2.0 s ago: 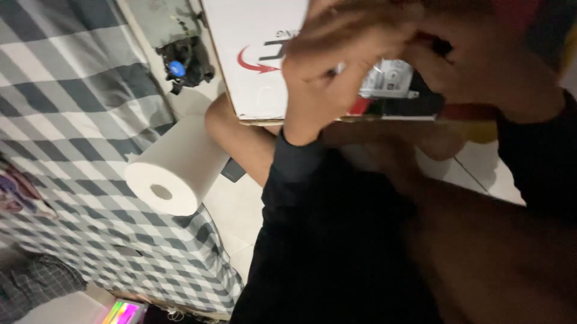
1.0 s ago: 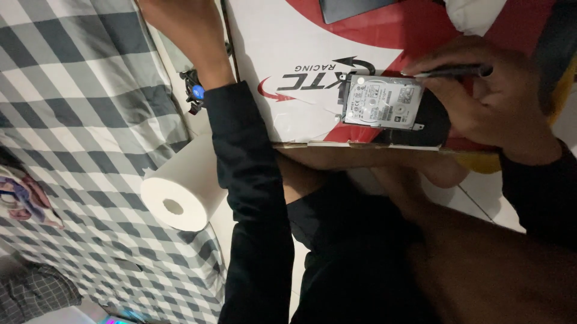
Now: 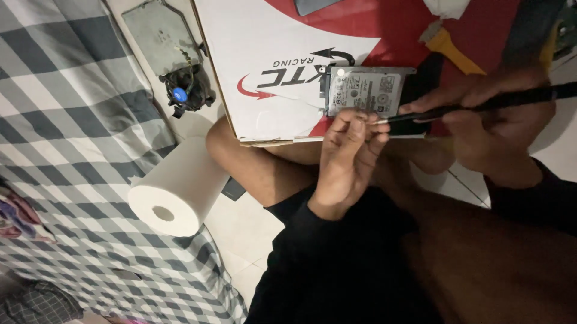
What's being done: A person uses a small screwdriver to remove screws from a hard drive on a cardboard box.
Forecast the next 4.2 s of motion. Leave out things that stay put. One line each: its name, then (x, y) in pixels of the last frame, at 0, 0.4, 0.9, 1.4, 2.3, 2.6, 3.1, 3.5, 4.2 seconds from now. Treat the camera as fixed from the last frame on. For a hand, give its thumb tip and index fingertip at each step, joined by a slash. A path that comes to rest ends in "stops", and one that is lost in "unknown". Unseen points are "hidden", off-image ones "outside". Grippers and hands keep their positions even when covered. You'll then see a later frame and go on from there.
small black screwdriver: (478, 105) (478, 111) (475, 114) (446, 126) (442, 134) (412, 117) (397, 117) (400, 114) (414, 89)
left hand: (360, 123)/(362, 121) (363, 130)/(367, 127) (363, 133)/(367, 130) (368, 154)/(372, 154) (382, 157)/(384, 150) (364, 119)/(360, 116) (357, 119)/(354, 115) stops
right hand: (451, 119)/(472, 97) (447, 121)/(476, 105) (428, 126)/(458, 107) (399, 151)/(388, 136) (405, 163)/(403, 141) (375, 139)/(374, 116) (366, 145)/(366, 125) (367, 137)/(367, 111) (379, 100)/(394, 94)

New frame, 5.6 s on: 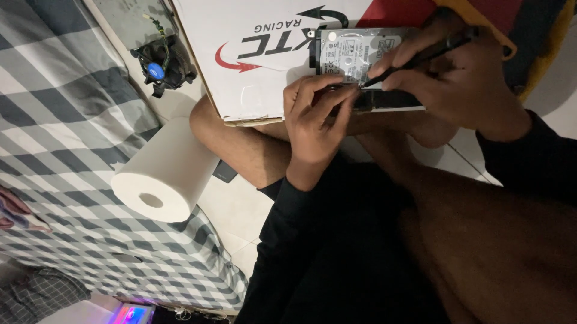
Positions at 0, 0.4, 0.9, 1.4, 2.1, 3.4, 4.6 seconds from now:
small black screwdriver: (420, 58) (419, 67) (422, 67) (422, 70) (419, 66) (430, 52) (424, 55)
left hand: (354, 89)/(354, 85) (355, 92)/(356, 88) (355, 90)/(358, 86) (357, 91)/(358, 87) (357, 90)/(356, 85) (346, 107)/(359, 88) (349, 119)/(352, 94)
right hand: (379, 70)/(383, 71) (375, 95)/(384, 72) (376, 93)/(384, 77) (376, 97)/(393, 78) (374, 91)/(388, 73) (390, 63)/(409, 58) (386, 59)/(402, 60)

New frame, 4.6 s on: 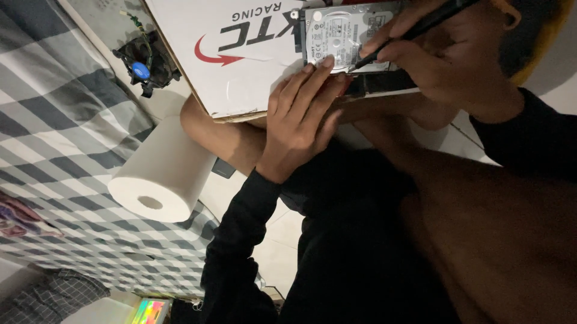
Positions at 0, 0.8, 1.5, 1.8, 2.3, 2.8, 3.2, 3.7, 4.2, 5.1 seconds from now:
small black screwdriver: (415, 31) (410, 34) (367, 74) (375, 72) (383, 65) (399, 30) (397, 33) (402, 41) (400, 52) (349, 91)
left hand: (340, 106)/(341, 79) (339, 100)/(340, 79) (339, 97)/(339, 79) (335, 96)/(341, 78) (340, 95)/(343, 79) (338, 95)/(346, 77) (335, 92)/(344, 77) (336, 94)/(343, 79) (338, 93)/(341, 79) (336, 99)/(330, 93)
right hand: (374, 38)/(391, 38) (370, 37)/(385, 42) (348, 102)/(351, 80) (350, 100)/(350, 72) (344, 122)/(354, 78) (377, 28)/(377, 40) (367, 36)/(378, 39) (357, 56)/(374, 47) (347, 77)/(362, 60) (338, 110)/(347, 92)

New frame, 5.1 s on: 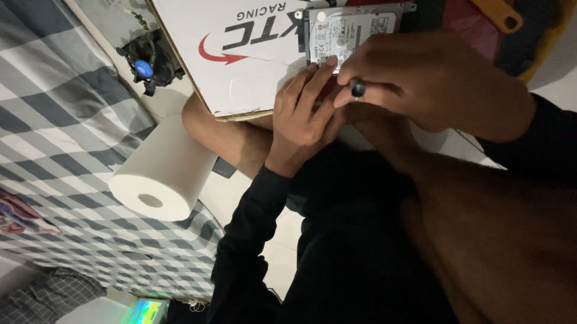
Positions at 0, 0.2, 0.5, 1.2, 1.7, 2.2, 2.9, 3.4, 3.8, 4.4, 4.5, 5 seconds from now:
small black screwdriver: (356, 88) (352, 103) (349, 112) (350, 105) (334, 99) (339, 104) (346, 110) (345, 112) (353, 112) (347, 110) stops
left hand: (342, 97)/(336, 91) (346, 103)/(335, 90) (344, 160)/(352, 117) (355, 147)/(342, 172) (326, 142)/(318, 165) (345, 149)/(328, 172) (358, 148)/(336, 171) (352, 151)/(334, 170) (368, 154)/(345, 174) stops
right hand: (345, 107)/(354, 89) (349, 103)/(344, 93) (357, 106)/(352, 97) (375, 120)/(369, 112) (346, 117)/(323, 105) (352, 116)/(333, 106) (346, 119)/(337, 109) (352, 123)/(341, 105) (364, 133)/(352, 109) (372, 122)/(339, 121) (370, 119)/(339, 118) (370, 119)/(345, 125)

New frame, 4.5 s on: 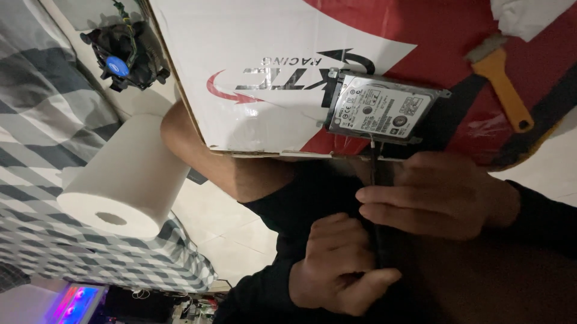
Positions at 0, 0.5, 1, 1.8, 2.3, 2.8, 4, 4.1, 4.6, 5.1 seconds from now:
small black screwdriver: (377, 205) (375, 205) (377, 205) (374, 204) (372, 203) (373, 204) (403, 193) (405, 192) (432, 203) (535, 171)
left hand: (400, 273)/(367, 273) (398, 269)/(365, 275) (403, 270)/(365, 274) (398, 269)/(364, 274) (394, 268)/(360, 272) (389, 263)/(357, 271) (362, 245)/(318, 205) (264, 153)/(239, 143) outside unknown
right hand: (399, 222)/(365, 207) (397, 217)/(369, 215) (389, 214)/(370, 204) (389, 214)/(367, 209) (394, 213)/(365, 208) (386, 214)/(364, 207) (398, 210)/(377, 182) (400, 201)/(381, 182) (407, 196)/(398, 186) (511, 169)/(513, 139)

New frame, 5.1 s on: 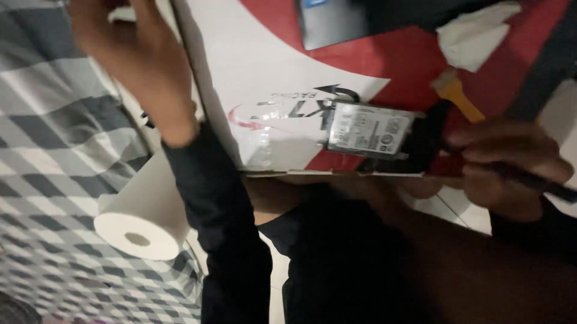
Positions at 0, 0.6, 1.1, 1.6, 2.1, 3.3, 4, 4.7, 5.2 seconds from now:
small black screwdriver: (514, 174) (492, 191) (486, 203) (485, 203) (463, 199) (499, 157) (497, 158) (495, 156) (479, 155)
right hand: (492, 173)/(491, 148) (501, 201)/(465, 170) (476, 220)/(444, 178) (476, 224)/(446, 181) (477, 229)/(461, 204) (495, 180)/(473, 159) (490, 172)/(465, 145) (487, 171)/(469, 155) (472, 166)/(457, 158)

